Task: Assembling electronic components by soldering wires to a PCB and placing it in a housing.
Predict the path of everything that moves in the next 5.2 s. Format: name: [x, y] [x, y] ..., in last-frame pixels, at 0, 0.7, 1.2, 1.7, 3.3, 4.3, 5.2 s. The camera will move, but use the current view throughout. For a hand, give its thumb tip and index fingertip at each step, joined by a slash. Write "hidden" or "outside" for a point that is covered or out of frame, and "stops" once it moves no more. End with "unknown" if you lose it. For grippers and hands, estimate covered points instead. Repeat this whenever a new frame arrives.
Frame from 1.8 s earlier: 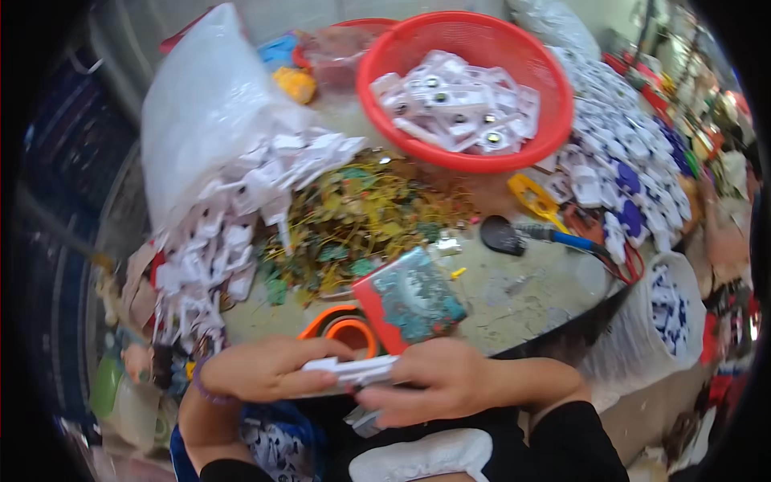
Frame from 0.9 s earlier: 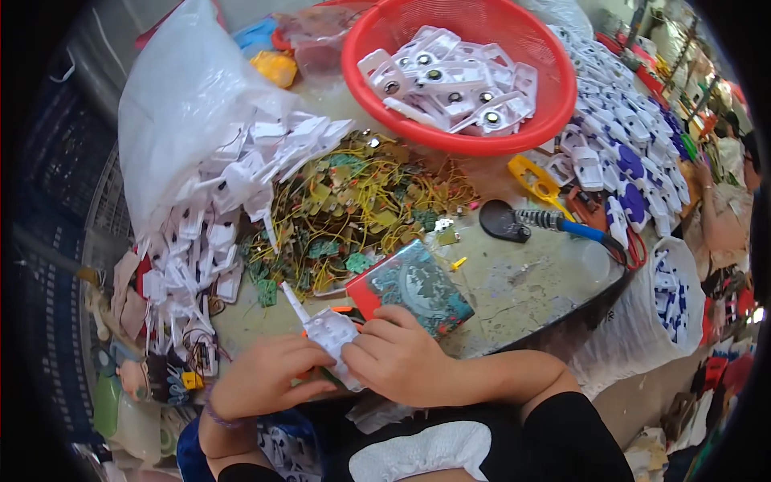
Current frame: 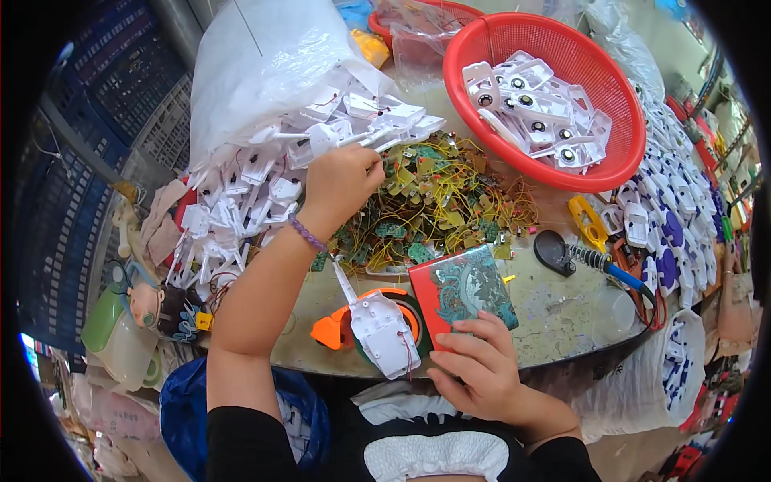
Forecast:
white back housing with red wires: [383, 334] [383, 334] [386, 327] [391, 331] [394, 332] [395, 326] [401, 318]
green circuit board with yellow wires: hidden [437, 293] [509, 260] [451, 312] [454, 309] stops
left hand: [379, 166]/[375, 160] [411, 318]/[418, 305] [379, 362]/[399, 351] [403, 345]/[419, 329] [420, 331]/[425, 317] [427, 335]/[430, 325] [437, 333]/[437, 327]
right hand: [434, 372]/[437, 356] [422, 329]/[446, 288] [512, 270]/[514, 230] [458, 309]/[456, 297] [438, 381]/[428, 376] [456, 322]/[474, 285] [619, 268]/[636, 260]

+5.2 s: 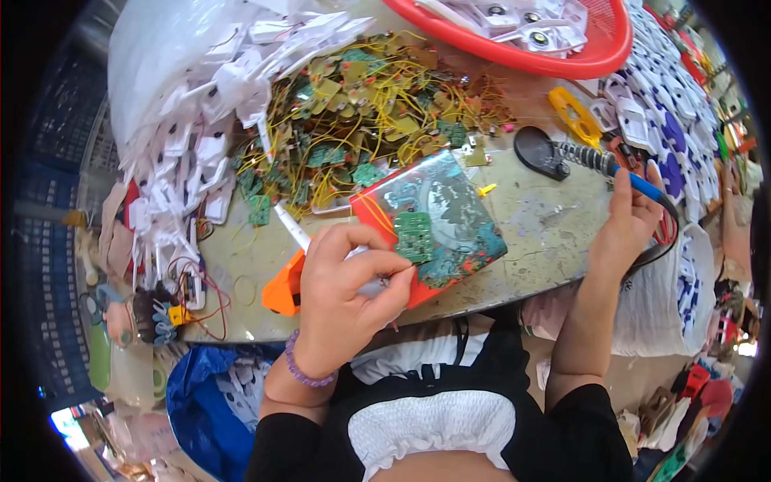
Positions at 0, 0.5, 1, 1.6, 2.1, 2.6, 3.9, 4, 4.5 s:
white back housing with red wires: [349, 265] [314, 261] stops
green circuit board with yellow wires: [413, 236] [403, 238] [391, 244] [391, 251] stops
blue-handled soldering iron: [624, 175] [688, 226] [559, 311] [532, 302] [517, 307] [514, 310] [526, 300] [523, 300] [519, 301]
left hand: [400, 276]/[396, 268] [392, 272]/[394, 268] [389, 277]/[386, 273] [387, 287]/[387, 281] stops
right hand: [620, 170]/[638, 161] [706, 246]/[707, 248] [631, 364]/[629, 308] [601, 372]/[600, 301] [585, 380]/[588, 310] [588, 378]/[589, 314] [591, 344]/[593, 297] [588, 345]/[590, 297] [581, 348]/[586, 296]

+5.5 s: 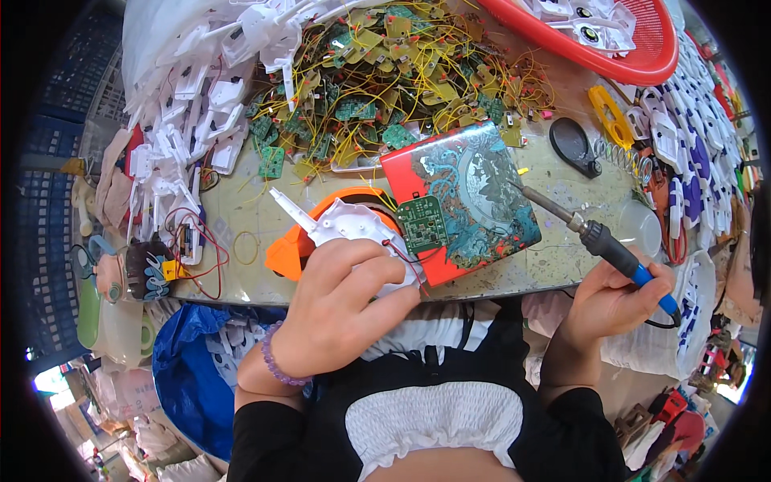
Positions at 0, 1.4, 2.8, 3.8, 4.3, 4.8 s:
white back housing with red wires: [364, 239] [365, 245] [347, 221] stops
blue-handled soldering iron: [612, 251] [483, 153] [446, 148] [621, 265] [572, 284] [568, 283]
left hand: [389, 306]/[409, 292] [387, 259]/[376, 260] [415, 264]/[418, 250] [413, 274]/[421, 257] [413, 273]/[420, 256] unknown
right hand: [666, 288]/[649, 266] [479, 253]/[472, 226] [444, 227]/[438, 190] [682, 320]/[665, 278] [638, 346]/[621, 294] [633, 348]/[614, 294]

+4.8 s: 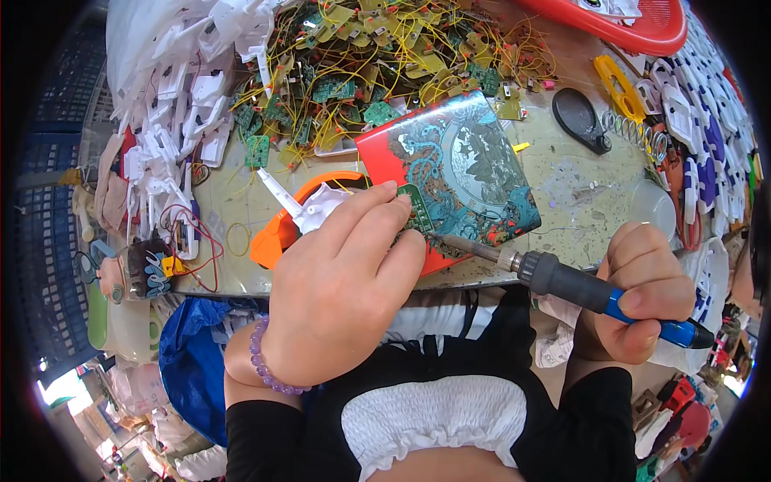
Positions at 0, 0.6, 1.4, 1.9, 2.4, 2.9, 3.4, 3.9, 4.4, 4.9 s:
green circuit board with yellow wires: [415, 210] [417, 209] [400, 209] [340, 241] [302, 233] [307, 232] [312, 231] [318, 230] [321, 226] hidden
blue-handled soldering iron: [569, 283] [629, 261] [671, 147] [667, 156] stops
white front housing with speaker: hidden hidden hidden hidden hidden outside outside [442, 112] [426, 196] [419, 166]
right hand: [640, 362]/[623, 296] [690, 339]/[676, 287] [672, 136]/[672, 135] [586, 240]/[598, 229] [390, 210]/[371, 201] [375, 228]/[359, 207] outside [487, 170]/[450, 149] [489, 251]/[463, 217] [500, 173]/[476, 174]

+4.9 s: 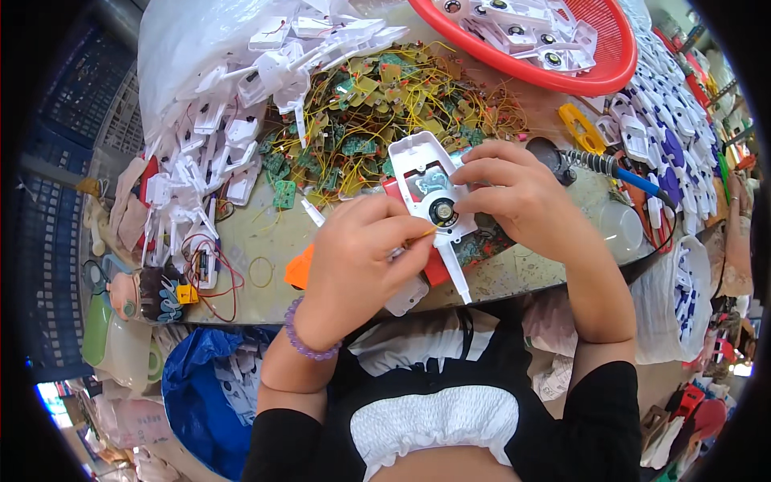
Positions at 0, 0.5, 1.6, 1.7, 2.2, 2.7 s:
blue-handled soldering iron: [617, 171] [617, 171] [633, 265] [577, 273] [547, 271] [551, 266]
left hand: [418, 241]/[418, 229] [430, 230]/[426, 228] stops
right hand: [487, 206]/[470, 207] [492, 217]/[473, 200] [677, 288]/[681, 274] [627, 307]/[629, 285] [588, 311]/[594, 283] [592, 294]/[598, 274]

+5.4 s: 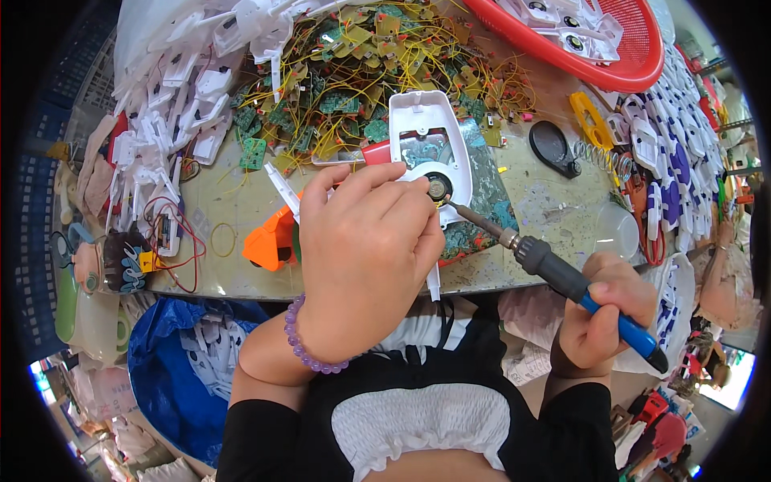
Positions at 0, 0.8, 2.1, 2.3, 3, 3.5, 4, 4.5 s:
white back housing with red wires: [293, 201] [293, 201] [293, 201] [293, 201] [362, 246] [345, 271] [229, 375] hidden
blue-handled soldering iron: [557, 271] [564, 272] [617, 277] [617, 282] [600, 290] [675, 223] [620, 176] [620, 176]
white front housing with speaker: [429, 160] [433, 162] [341, 217] [321, 207] [356, 252] [313, 285] [225, 391] hidden
left hand: [419, 217]/[417, 218] [424, 221]/[419, 219] [243, 293]/[241, 249] [187, 206]/[199, 174] [296, 170]/[289, 156] [243, 201]/[246, 161] [213, 353]/[210, 338] [213, 313]/[210, 295]
right hand: [598, 323]/[597, 287] [607, 320]/[602, 287] [647, 317]/[643, 297] [649, 321]/[643, 301] [638, 315]/[635, 297] [688, 224]/[685, 221] [627, 186]/[631, 178] [599, 216]/[615, 200]

